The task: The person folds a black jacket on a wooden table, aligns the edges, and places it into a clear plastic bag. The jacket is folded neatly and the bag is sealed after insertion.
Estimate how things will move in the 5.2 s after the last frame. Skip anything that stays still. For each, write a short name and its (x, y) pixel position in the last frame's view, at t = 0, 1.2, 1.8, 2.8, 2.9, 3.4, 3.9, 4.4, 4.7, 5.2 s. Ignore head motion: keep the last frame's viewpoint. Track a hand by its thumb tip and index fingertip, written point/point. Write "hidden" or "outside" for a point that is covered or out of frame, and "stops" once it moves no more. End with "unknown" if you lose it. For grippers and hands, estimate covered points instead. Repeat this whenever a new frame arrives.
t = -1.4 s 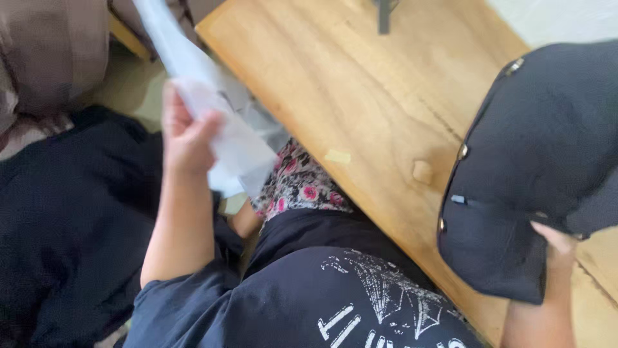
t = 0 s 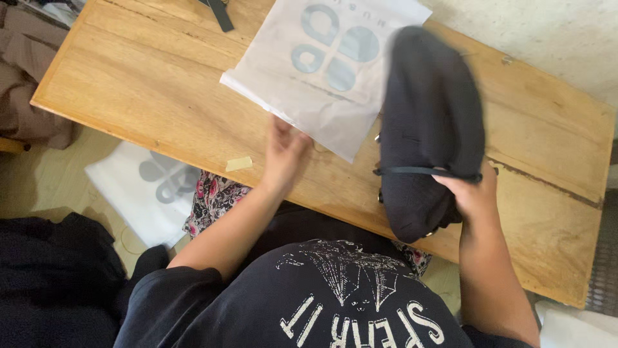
folded black jacket: (432, 130) (497, 127) (384, 127) (459, 152) (470, 151) (517, 160) (397, 127) (365, 153) (352, 180) (359, 159)
frosted plastic zip bag with logo: (323, 63) (273, 7) (303, 86) (343, 90) (346, 88) (240, 36) (300, 74) (318, 61) (334, 50) (306, 67)
left hand: (305, 135)/(288, 107) (385, 32)/(376, 22) (321, 171)/(328, 161) (341, 170)/(365, 160) (362, 167)/(372, 163) (213, 63)/(214, 65) (331, 150)/(334, 142) (283, 151)/(290, 143) (300, 121)/(322, 86) (284, 154)/(310, 126)
right hand: (440, 176)/(454, 153) (473, 183)/(486, 165) (395, 161)/(410, 130) (447, 190)/(471, 149) (455, 193)/(478, 154) (466, 208)/(490, 183) (419, 179)/(434, 141) (412, 204)/(413, 169) (403, 227)/(402, 199) (402, 204)/(405, 170)

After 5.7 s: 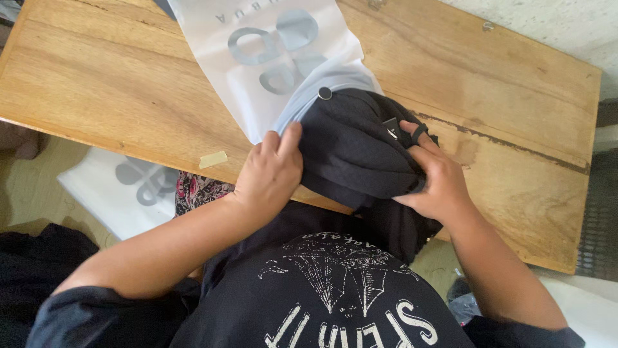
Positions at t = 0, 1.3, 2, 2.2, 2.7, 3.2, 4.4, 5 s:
folded black jacket: (357, 150) (348, 138) (336, 138) (333, 142) (317, 174) (304, 139) (349, 112) (349, 116)
frosted plastic zip bag with logo: (278, 56) (276, 33) (255, 55) (247, 53) (287, 50) (261, 33) (315, 32) (312, 40)
left hand: (285, 163)/(285, 146) (275, 127)/(329, 52) (324, 107)/(319, 78) (334, 73)/(336, 63) (387, 114)/(391, 109) (285, 114)/(286, 97) (296, 103)/(282, 80) (290, 111)/(307, 64)
right hand: (393, 194)/(400, 159) (368, 196)/(380, 157) (335, 186)/(351, 150) (326, 193)/(342, 152) (309, 198)/(321, 142) (314, 187)/(332, 118) (381, 128)/(374, 101) (370, 133)/(367, 99)

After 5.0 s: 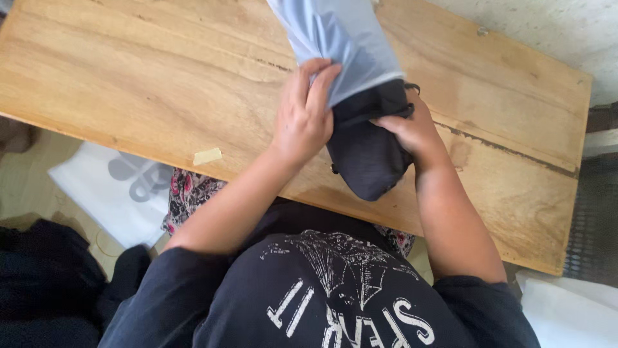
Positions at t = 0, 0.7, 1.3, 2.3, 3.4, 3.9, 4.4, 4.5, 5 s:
folded black jacket: (359, 106) (354, 107) (348, 112) (311, 108) (269, 67) (296, 72) (275, 44) (259, 32) (241, 4)
frosted plastic zip bag with logo: (340, 43) (346, 44) (341, 55) (270, 41) (252, 33) (295, 29) (270, 15) (261, 6) outside
left hand: (318, 98)/(336, 62) (315, 81)/(312, 68) (307, 77)/(302, 73) (278, 115)/(272, 101) (358, 105)/(358, 99) (295, 137)/(297, 115) (283, 128)/(278, 120) (284, 129)/(278, 122) (299, 67)/(297, 45)
right hand: (377, 121)/(375, 93) (373, 113)/(381, 76) (372, 115)/(372, 81) (331, 111)/(336, 58) (263, 101)/(262, 75) (305, 77)/(310, 56) (269, 31)/(271, 5) (254, 13)/outside (229, 23)/outside

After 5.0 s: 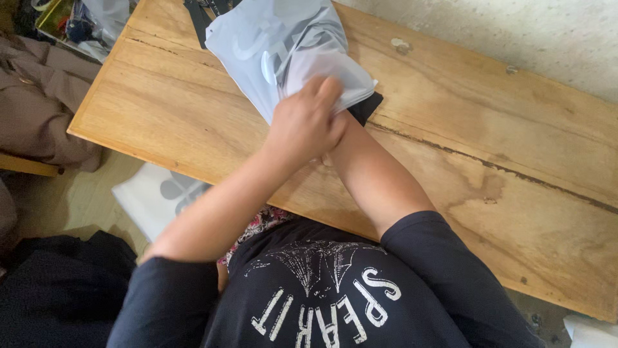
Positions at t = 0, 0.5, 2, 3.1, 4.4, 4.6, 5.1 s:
folded black jacket: (285, 63) (294, 87) (308, 108) (319, 108) (309, 108) (310, 120) (318, 125)
frosted plastic zip bag with logo: (285, 56) (294, 77) (306, 102) (313, 98) (313, 98) (316, 110) (318, 118)
left hand: (330, 114)/(329, 96) (398, 135)/(399, 130) (320, 163)/(316, 143) (335, 110)/(304, 53) (292, 98)/(275, 64) (285, 96)/(279, 72) (319, 105)/(279, 64)
right hand: (274, 77)/(275, 57) (300, 122)/(299, 102) (295, 121)/(292, 99) (342, 79)/(338, 61) (318, 90)/(312, 72) (314, 100)/(307, 78) (278, 174)/(269, 151)

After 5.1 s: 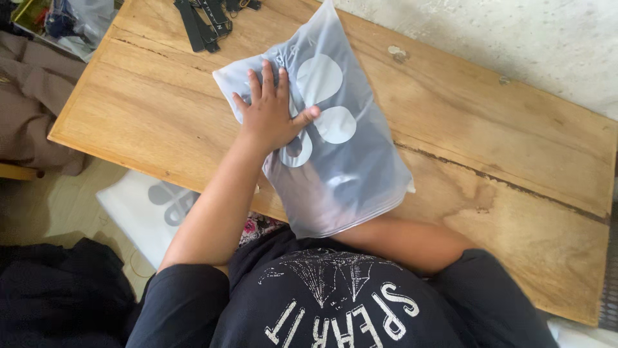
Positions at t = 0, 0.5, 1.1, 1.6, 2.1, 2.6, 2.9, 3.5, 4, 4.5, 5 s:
folded black jacket: (319, 130) (321, 128) (321, 106) (326, 123) (327, 124) (325, 122) (323, 110) (317, 106) (316, 90) (313, 98) (314, 93)
frosted plastic zip bag with logo: (319, 124) (321, 123) (321, 104) (325, 118) (327, 120) (325, 119) (320, 107) (317, 99) (316, 94) (314, 98) (314, 93)
left hand: (320, 111)/(280, 69) (332, 108)/(295, 56) (336, 173)/(323, 115) (307, 198)/(310, 175) (298, 217)/(296, 201) (329, 220)/(331, 214) (342, 230)/(350, 202) (345, 203)/(338, 175) (350, 218)/(339, 177) (355, 153)/(344, 99) (323, 168)/(321, 107)
right hand: (280, 179)/(271, 156) (351, 206)/(358, 163) (335, 184)/(331, 163) (315, 217)/(314, 202) (349, 208)/(344, 198) (340, 209)/(341, 191) (341, 188)/(339, 157) (330, 171)/(331, 141) (320, 147)/(321, 125) (335, 194)/(334, 168) (377, 163)/(376, 168)

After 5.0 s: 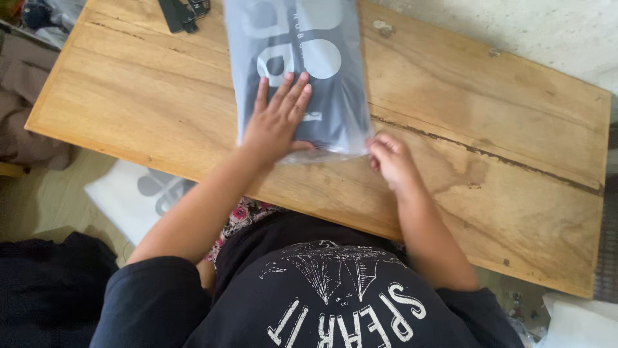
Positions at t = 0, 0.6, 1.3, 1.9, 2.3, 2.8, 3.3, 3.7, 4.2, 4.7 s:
folded black jacket: (299, 72) (318, 67) (319, 74) (318, 74) (317, 80) (322, 74) (322, 75) (320, 79) stops
frosted plastic zip bag with logo: (299, 72) (319, 70) (319, 74) (318, 74) (317, 81) (322, 76) (322, 77) (320, 79) stops
left hand: (312, 150)/(307, 86) (318, 181)/(306, 173) (323, 176)/(309, 163) (325, 174)/(320, 167) (293, 157)/(274, 149) (214, 102)/(208, 84) (211, 113)/(206, 102) (240, 135)/(231, 128) (299, 157)/(276, 148) (288, 160)/(292, 153)
right hand: (368, 144)/(367, 149) (332, 173)/(338, 170) (332, 180)/(350, 182) (332, 183)/(343, 183) (331, 186)/(346, 190) (339, 185)/(353, 188) (347, 185)/(363, 188) (354, 177)/(357, 178) (334, 182)/(335, 194) (349, 180)/(351, 196)

